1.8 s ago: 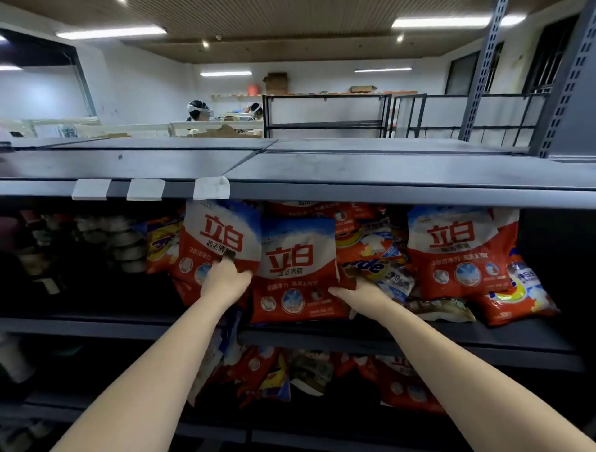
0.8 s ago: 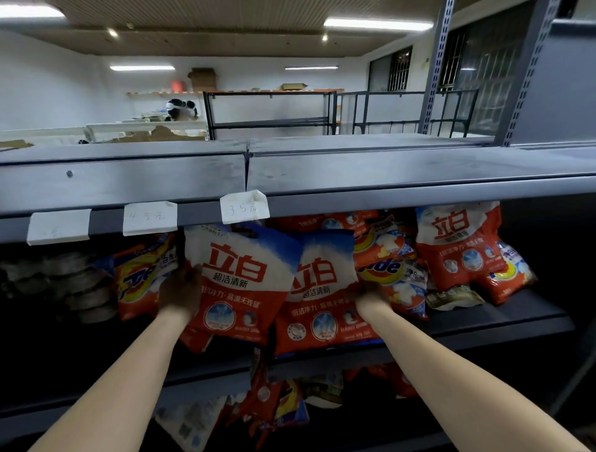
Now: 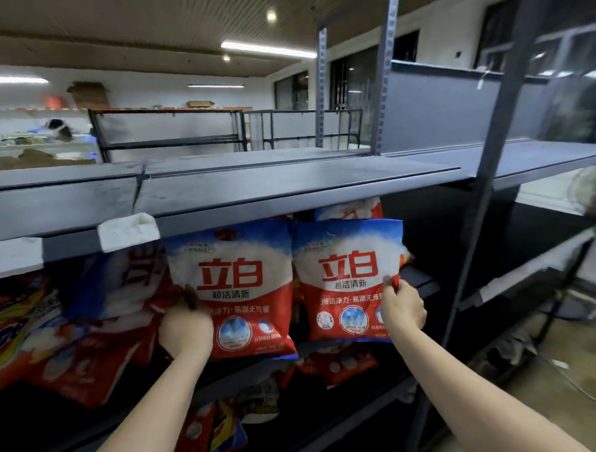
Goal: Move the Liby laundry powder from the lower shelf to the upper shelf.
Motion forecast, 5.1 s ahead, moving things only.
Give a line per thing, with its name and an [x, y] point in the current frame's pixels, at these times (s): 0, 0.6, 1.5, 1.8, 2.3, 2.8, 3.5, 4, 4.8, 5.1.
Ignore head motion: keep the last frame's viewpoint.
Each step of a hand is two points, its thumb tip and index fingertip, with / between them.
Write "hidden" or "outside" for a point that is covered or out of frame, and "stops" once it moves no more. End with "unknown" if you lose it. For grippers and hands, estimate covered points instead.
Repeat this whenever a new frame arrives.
red and blue Liby powder bag: [235, 291] [378, 287] [567, 255] [581, 232] outside outside [589, 104] [551, 100] [519, 107] [511, 124]
red and blue Liby powder bag: [349, 280] [514, 301] outside outside outside outside outside outside [529, 139] [532, 139]
left hand: [184, 285]/[193, 307] [349, 269]/[353, 288] [546, 229]/[551, 245] [562, 207]/[566, 221] [584, 198]/[588, 210] outside outside outside/[580, 109] [558, 115]/[547, 115] [557, 128]/[539, 121]
right hand: [391, 275]/[386, 289] [590, 307]/[574, 324] outside outside outside outside outside outside [571, 136]/[563, 136] [573, 139]/[565, 136]

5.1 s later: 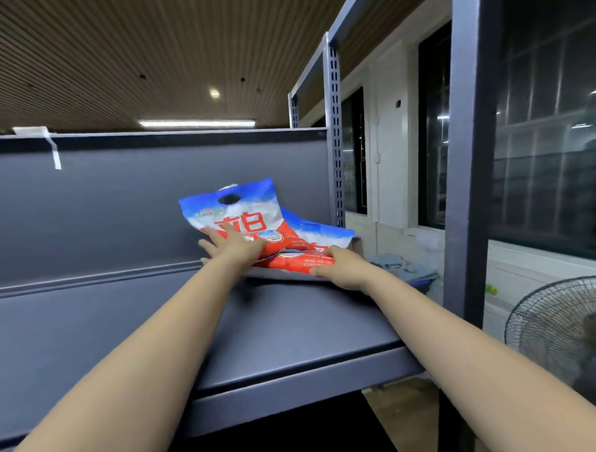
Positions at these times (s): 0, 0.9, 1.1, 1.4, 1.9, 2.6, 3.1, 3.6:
red and blue Liby powder bag: [240, 222] [235, 233] stops
left hand: [265, 242]/[220, 225] [209, 272]/[200, 282] [162, 274]/[155, 280] outside unknown
right hand: [310, 271]/[322, 254] [293, 268]/[292, 250] [258, 277]/[260, 260] [127, 342]/[142, 305] outside unknown

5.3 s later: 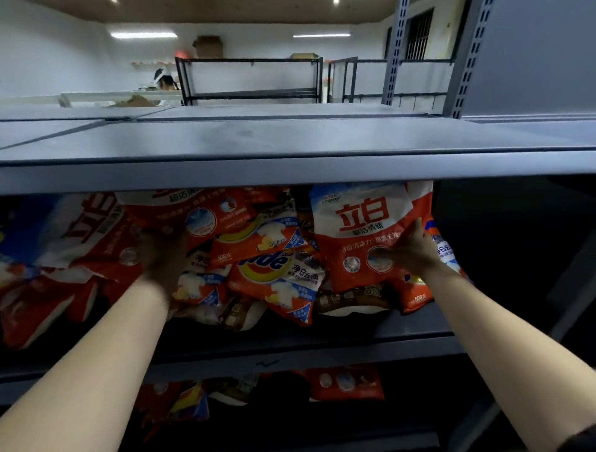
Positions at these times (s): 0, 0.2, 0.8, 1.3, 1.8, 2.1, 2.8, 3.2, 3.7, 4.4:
red and blue Liby powder bag: hidden hidden [194, 225] [266, 239] [334, 268] [432, 306] outside outside outside outside
red and blue Liby powder bag: hidden hidden [375, 240] [415, 243] [539, 309] outside outside outside outside outside

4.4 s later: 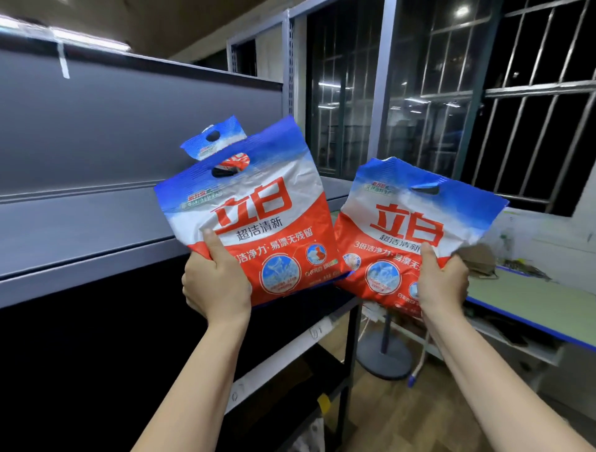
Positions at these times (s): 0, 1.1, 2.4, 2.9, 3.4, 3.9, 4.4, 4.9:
red and blue Liby powder bag: [256, 219] [230, 161] [227, 163] [227, 163] [227, 163] hidden hidden hidden
red and blue Liby powder bag: [410, 238] [300, 136] [260, 161] [260, 161] [260, 161] hidden hidden hidden
left hand: [201, 226]/[218, 245] [227, 155]/[183, 147] [264, 165]/[259, 167] [259, 259]/[248, 255] [147, 444]/[141, 427] unknown
right hand: [428, 240]/[427, 252] [325, 131]/[326, 136] [313, 173]/[309, 171] [314, 244]/[308, 236] [244, 345]/[231, 328] outside unknown

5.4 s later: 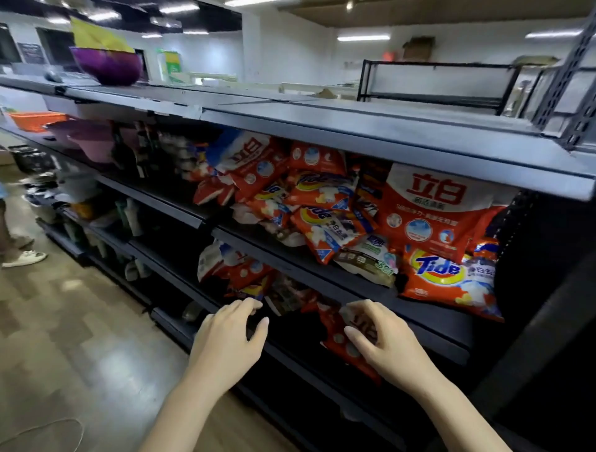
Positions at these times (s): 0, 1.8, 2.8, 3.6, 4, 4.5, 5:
red and blue Liby powder bag: [250, 163] [225, 153] [172, 155] [184, 154] [186, 155] [183, 161] [200, 176]
red and blue Liby powder bag: hidden hidden [246, 157] [247, 162] [249, 164] [241, 163] [255, 189]
left hand: [267, 313]/[265, 298] [204, 151]/[207, 153] [145, 148]/[153, 153] [156, 145]/[165, 152] [159, 146]/[166, 154] [155, 151]/[164, 160] [182, 159]/[191, 173]
right hand: [345, 326]/[343, 306] [254, 190]/[263, 181] [228, 167]/[266, 172] [245, 150]/[266, 155] [251, 150]/[259, 154] [266, 150]/[262, 157] [265, 192]/[260, 207]

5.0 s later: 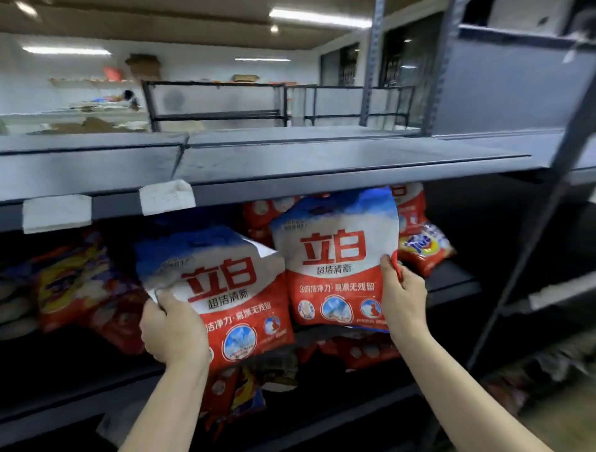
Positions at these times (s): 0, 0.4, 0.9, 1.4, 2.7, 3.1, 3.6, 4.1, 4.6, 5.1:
red and blue Liby powder bag: [222, 294] [328, 311] [503, 304] outside outside outside outside outside outside outside
red and blue Liby powder bag: [337, 261] [498, 312] outside outside outside outside outside outside outside outside
left hand: [154, 288]/[178, 302] [267, 290]/[285, 302] [439, 277]/[449, 292] outside outside outside outside outside outside outside
right hand: [382, 254]/[370, 275] [576, 329]/[541, 339] outside outside outside outside outside outside outside outside

